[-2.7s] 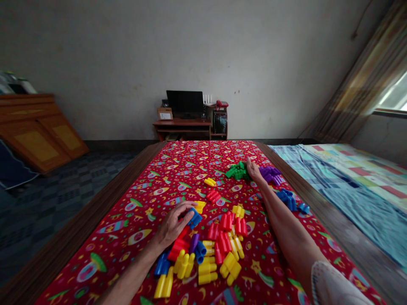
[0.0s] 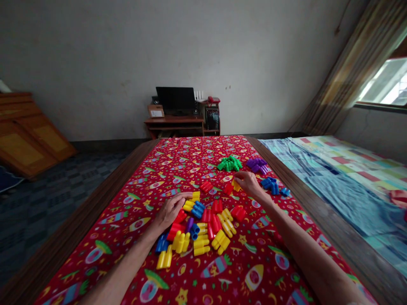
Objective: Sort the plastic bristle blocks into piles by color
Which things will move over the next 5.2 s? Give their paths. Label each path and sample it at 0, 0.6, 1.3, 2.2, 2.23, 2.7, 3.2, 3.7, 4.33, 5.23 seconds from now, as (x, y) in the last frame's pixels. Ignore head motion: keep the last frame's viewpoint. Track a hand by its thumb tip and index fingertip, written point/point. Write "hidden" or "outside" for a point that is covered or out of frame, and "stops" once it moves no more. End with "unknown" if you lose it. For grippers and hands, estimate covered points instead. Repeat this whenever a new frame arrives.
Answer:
yellow two-prong block: (195, 196) (195, 196) (202, 196) (233, 181) (233, 181) (235, 182) (235, 182) hidden hidden hidden
yellow two-prong block: (188, 206) (188, 206) (188, 206) (189, 210) (188, 211) (201, 204) (238, 173) (240, 178) (240, 180) (240, 185)
left hand: (186, 198)/(192, 198) (199, 207)/(203, 202) (201, 199)/(202, 190) (192, 213)/(199, 195) (191, 214)/(198, 196) (203, 209)/(200, 184) (192, 200)/(198, 189) (186, 197)/(188, 193) (180, 194)/(183, 194) (178, 198)/(184, 197)
right hand: (235, 179)/(231, 179) (231, 178)/(227, 177) (207, 202)/(202, 194) (237, 182)/(235, 185) (234, 183)/(233, 186) (206, 210)/(198, 200) (242, 174)/(242, 178) (242, 177)/(240, 179) (234, 195)/(226, 190) (245, 214)/(236, 210)

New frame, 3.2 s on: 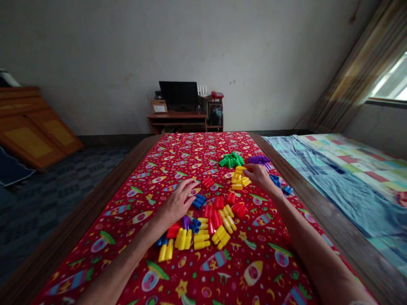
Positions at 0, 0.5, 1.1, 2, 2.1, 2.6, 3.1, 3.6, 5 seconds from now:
yellow two-prong block: (240, 170) (242, 175) (242, 177) (242, 182) stops
red block: (240, 209) (240, 209) (240, 209) (243, 206) (251, 208) (262, 205) (265, 207) (265, 207) hidden
red block: (219, 202) (219, 202) (219, 202) (219, 202) (219, 202) (219, 202) (213, 205) (250, 207) hidden
red block: (208, 182) (208, 182) (208, 182) (208, 182) (208, 182) (208, 182) (208, 182) (208, 182) (232, 194)
left hand: (193, 195)/(199, 184) (187, 193)/(190, 189) (181, 189)/(185, 189) (180, 193)/(186, 192) stops
right hand: (244, 171)/(244, 175) (244, 174)/(242, 176) (235, 192)/(227, 187) (246, 211)/(237, 207) (255, 212)/(247, 211) (256, 203)/(257, 206) (214, 208)/(209, 206) (258, 207)/(258, 206) (229, 201)/(224, 193)

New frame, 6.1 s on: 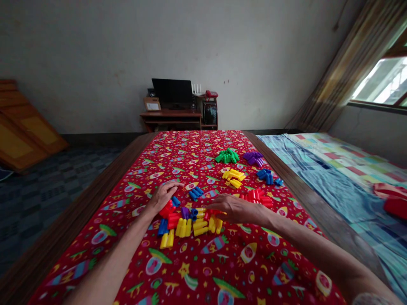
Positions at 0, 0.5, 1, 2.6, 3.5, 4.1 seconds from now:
long red block: (213, 212) (258, 208) stops
red block: (167, 209) (167, 209) (167, 209) (194, 204) (248, 202) (250, 199)
red block: (173, 220) (173, 220) (173, 220) (173, 220) (181, 222) (206, 209)
left hand: (178, 188)/(183, 188) (178, 188)/(183, 187) (179, 188)/(184, 188) (197, 205)/(199, 190) (176, 223)/(178, 219) (204, 212)/(205, 205)
right hand: (216, 217)/(206, 214) (263, 181)/(262, 185) (245, 189)/(245, 196) (196, 211)/(189, 206) (249, 193)/(256, 199) (211, 219)/(204, 207)

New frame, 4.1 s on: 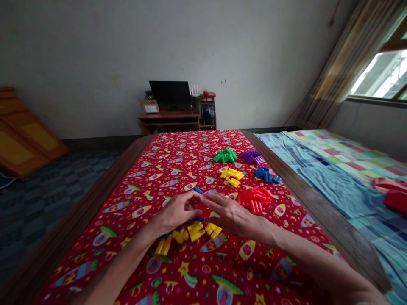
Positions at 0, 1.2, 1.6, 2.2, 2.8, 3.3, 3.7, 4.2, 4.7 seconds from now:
blue two-prong block: hidden (187, 198) (203, 200) (277, 167) hidden hidden hidden hidden hidden
blue three-prong block: (197, 191) (197, 191) (197, 191) (197, 191) (196, 195) (196, 196) (196, 195) (197, 193) (215, 191)
left hand: (202, 212)/(203, 204) (192, 202)/(193, 187) (211, 204)/(210, 191) (189, 198)/(196, 189) (191, 203)/(192, 198) (191, 202)/(193, 197) (191, 202)/(193, 197) (194, 201)/(193, 196) (206, 206)/(207, 195)
right hand: (209, 218)/(201, 207) (240, 208)/(230, 205) (209, 217)/(198, 203) (281, 166)/(276, 165) unknown

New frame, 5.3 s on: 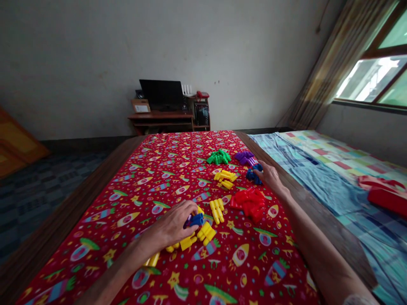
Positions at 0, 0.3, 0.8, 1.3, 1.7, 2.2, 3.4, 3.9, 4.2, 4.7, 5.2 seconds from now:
blue block: (196, 220) (196, 209) (199, 206) (253, 161) hidden hidden hidden hidden hidden hidden hidden
purple two-prong block: (183, 221) (183, 221) (183, 221) (183, 221) (183, 221) (183, 221) (240, 155) (238, 158) hidden hidden hidden
blue two-prong block: (153, 240) (153, 240) (153, 240) (153, 240) (153, 240) (153, 240) (153, 240) (153, 240) (153, 240) (161, 225) (224, 183)
yellow two-prong block: (152, 259) (152, 259) (152, 259) (152, 259) (152, 259) (152, 259) (152, 259) (152, 259) (152, 259) (154, 236) (168, 217)
left hand: (193, 225)/(197, 216) (193, 216)/(195, 208) (200, 211)/(199, 202) (196, 207)/(201, 199) (190, 209)/(196, 207) (174, 217)/(180, 204) (162, 207)/(167, 200) (160, 203)/(164, 197) (154, 193)/(158, 191) (145, 194)/(152, 192) (155, 190)/(158, 189)
right hand: (254, 170)/(256, 162) (252, 171)/(252, 170) (228, 188)/(222, 182) (253, 165)/(251, 162) (266, 171)/(267, 178) (258, 168)/(259, 176) (242, 151)/(242, 152) (239, 151)/(237, 153) (190, 187)/(189, 192) (165, 226)/(157, 228) (225, 190)/(217, 186)

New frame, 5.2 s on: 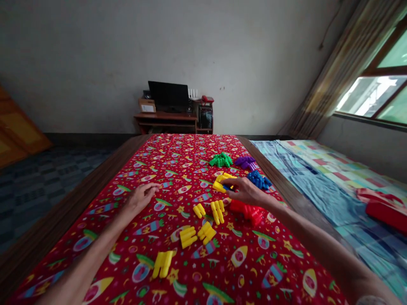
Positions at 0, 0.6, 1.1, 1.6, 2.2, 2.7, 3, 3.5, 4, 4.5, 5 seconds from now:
blue two-prong block: (227, 186) (253, 174) hidden hidden hidden hidden hidden hidden hidden hidden hidden
yellow two-prong block: (171, 215) (185, 198) (183, 203) (184, 205) (184, 205) (195, 202) (199, 190) (217, 182) hidden hidden hidden
long yellow block: (218, 212) (218, 212) (218, 212) (218, 212) (223, 211) (214, 183) (225, 181) (228, 182) (228, 182) hidden hidden
yellow two-prong block: (199, 211) (199, 211) (199, 211) (199, 211) (199, 211) (199, 211) (199, 211) (199, 211) (203, 208) (216, 196) (219, 182)
small yellow block: hidden hidden hidden hidden hidden hidden hidden (186, 207) (184, 205) (213, 177) (218, 176)
left hand: (159, 188)/(161, 188) (187, 199)/(187, 194) (185, 203)/(185, 200) (183, 209)/(184, 204) (185, 199)/(187, 194) (194, 202)/(189, 209) (200, 193)/(197, 197) (213, 181)/(213, 180) (185, 209)/(189, 204) (213, 179)/(214, 176) (200, 181)/(202, 181)
right hand: (227, 192)/(220, 187) (251, 177)/(247, 170) (262, 176)/(262, 178) (244, 176)/(239, 172) (215, 208)/(209, 202) (212, 179)/(211, 181) (228, 174)/(226, 175) (230, 174)/(227, 175) (205, 209)/(197, 208) (219, 196)/(214, 196) (223, 192)/(216, 187)

